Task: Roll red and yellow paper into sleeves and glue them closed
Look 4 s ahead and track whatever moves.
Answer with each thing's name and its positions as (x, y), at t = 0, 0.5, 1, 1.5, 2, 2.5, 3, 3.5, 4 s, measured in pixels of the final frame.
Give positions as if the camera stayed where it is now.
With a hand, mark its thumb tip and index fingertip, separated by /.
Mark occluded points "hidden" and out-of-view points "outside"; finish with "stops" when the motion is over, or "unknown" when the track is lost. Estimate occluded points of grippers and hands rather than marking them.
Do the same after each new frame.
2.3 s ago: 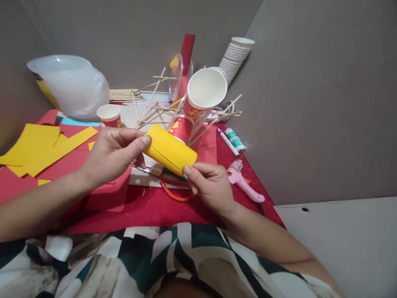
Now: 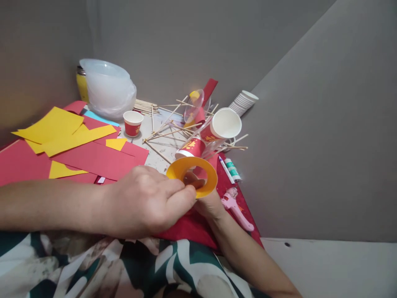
yellow paper sleeve: (192, 175) (187, 161) (204, 158) (195, 163) (184, 164) (187, 164) stops
left hand: (184, 201)/(186, 200) (184, 170)/(177, 179) (178, 151)/(198, 130) (194, 180)/(205, 161) (184, 159)/(188, 160) (179, 148)/(178, 156) (180, 154)/(183, 158) stops

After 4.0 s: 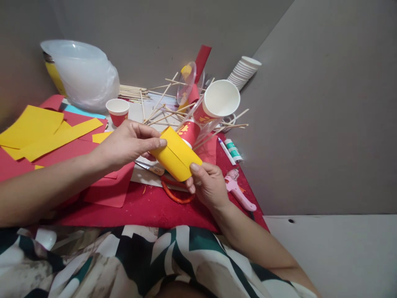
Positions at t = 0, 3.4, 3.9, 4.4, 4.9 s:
yellow paper sleeve: (177, 154) (158, 144) (172, 150) (172, 161) (166, 164)
left hand: (170, 144)/(168, 147) (153, 147)/(152, 145) (165, 140)/(163, 144) (162, 153)/(161, 151) (158, 163)/(151, 163)
right hand: (191, 164)/(190, 179) (177, 170)/(172, 171) (191, 163)/(184, 182) (182, 173)/(185, 190) (176, 173)/(179, 185)

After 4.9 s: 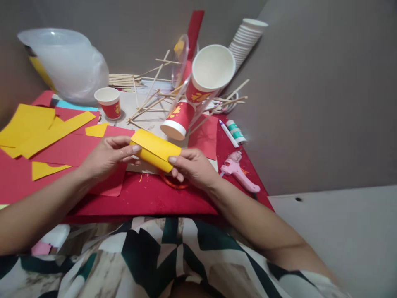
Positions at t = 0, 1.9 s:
left hand: (145, 149)/(140, 150) (149, 163)/(144, 160)

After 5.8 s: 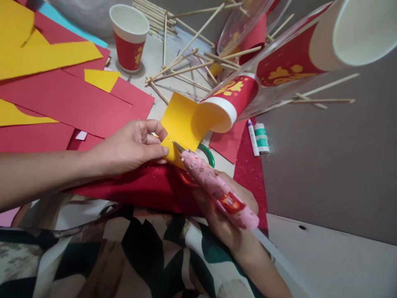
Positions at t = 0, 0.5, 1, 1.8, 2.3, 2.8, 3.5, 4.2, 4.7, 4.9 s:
yellow paper sleeve: (185, 128) (185, 129) (184, 129) (185, 131) (184, 132) (185, 134) (174, 144) (172, 156) (168, 158) (167, 159)
pink hot glue gun: (217, 188) (219, 189) (219, 191) (221, 192) (230, 194) (248, 180) (221, 201) stops
left hand: (171, 154)/(165, 146) (170, 152)/(165, 145) (170, 152)/(166, 146) (169, 151)/(165, 146) (169, 150)/(165, 145) (169, 149)/(164, 142) (163, 159)/(157, 145) (163, 154)/(157, 145) (162, 152)/(155, 143) (162, 150)/(156, 144)
right hand: (193, 188)/(188, 174) (198, 188)/(189, 171) (202, 190)/(191, 178) (201, 191)/(195, 186) (208, 197)/(200, 178) (232, 181)/(242, 183) (190, 105)/(190, 87) (190, 134)/(174, 126) (179, 145)/(163, 138) (180, 146)/(164, 138)

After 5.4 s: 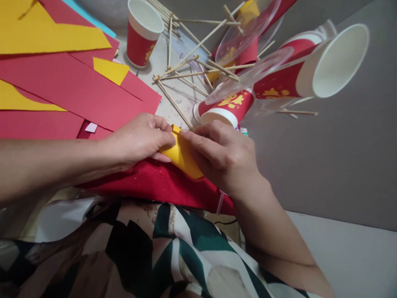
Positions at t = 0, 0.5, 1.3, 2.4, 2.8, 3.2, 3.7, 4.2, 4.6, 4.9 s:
yellow paper sleeve: (181, 154) (179, 154) (177, 152) (189, 195) (180, 200) (217, 163) (289, 154) hidden (267, 218) (264, 213)
left hand: (176, 145)/(173, 139) (175, 145)/(173, 139) (179, 133)/(177, 139) (195, 160)/(192, 162) (198, 172)/(200, 164) (233, 82)/(218, 55) (205, 154)/(196, 110) unknown
right hand: (190, 143)/(179, 134) (189, 146)/(179, 137) (186, 149)/(177, 141) (240, 164)/(231, 151) (195, 176)/(185, 165) (270, 150)/(246, 144) (369, 146)/(310, 147) unknown

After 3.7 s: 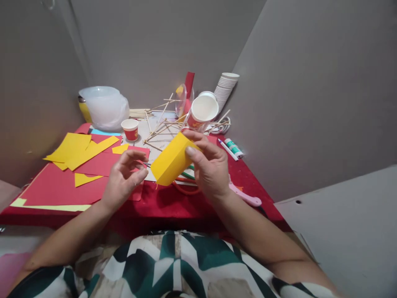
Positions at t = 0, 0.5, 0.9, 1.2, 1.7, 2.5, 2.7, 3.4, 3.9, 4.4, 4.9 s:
yellow paper sleeve: (173, 160) (167, 186) (180, 186) (185, 186) (185, 180) (171, 148) (170, 149) (173, 156) (175, 155) (176, 154) (177, 158)
left hand: (148, 170)/(144, 158) (169, 178)/(172, 165) (182, 182)/(183, 178) (184, 182)/(185, 180) (188, 182)/(186, 183) (163, 147)/(161, 148) (156, 137)/(152, 138) (157, 144)/(154, 145) (161, 150)/(156, 149) (163, 150)/(157, 150) (157, 151)/(154, 148)
right hand: (186, 150)/(184, 154) (174, 178)/(176, 181) (186, 179)/(188, 184) (191, 177)/(192, 183) (192, 178)/(192, 182) (205, 159)/(203, 159) (197, 162)/(194, 165) (187, 162)/(190, 179) (189, 162)/(193, 173) (196, 157)/(194, 176) (188, 168)/(186, 171)

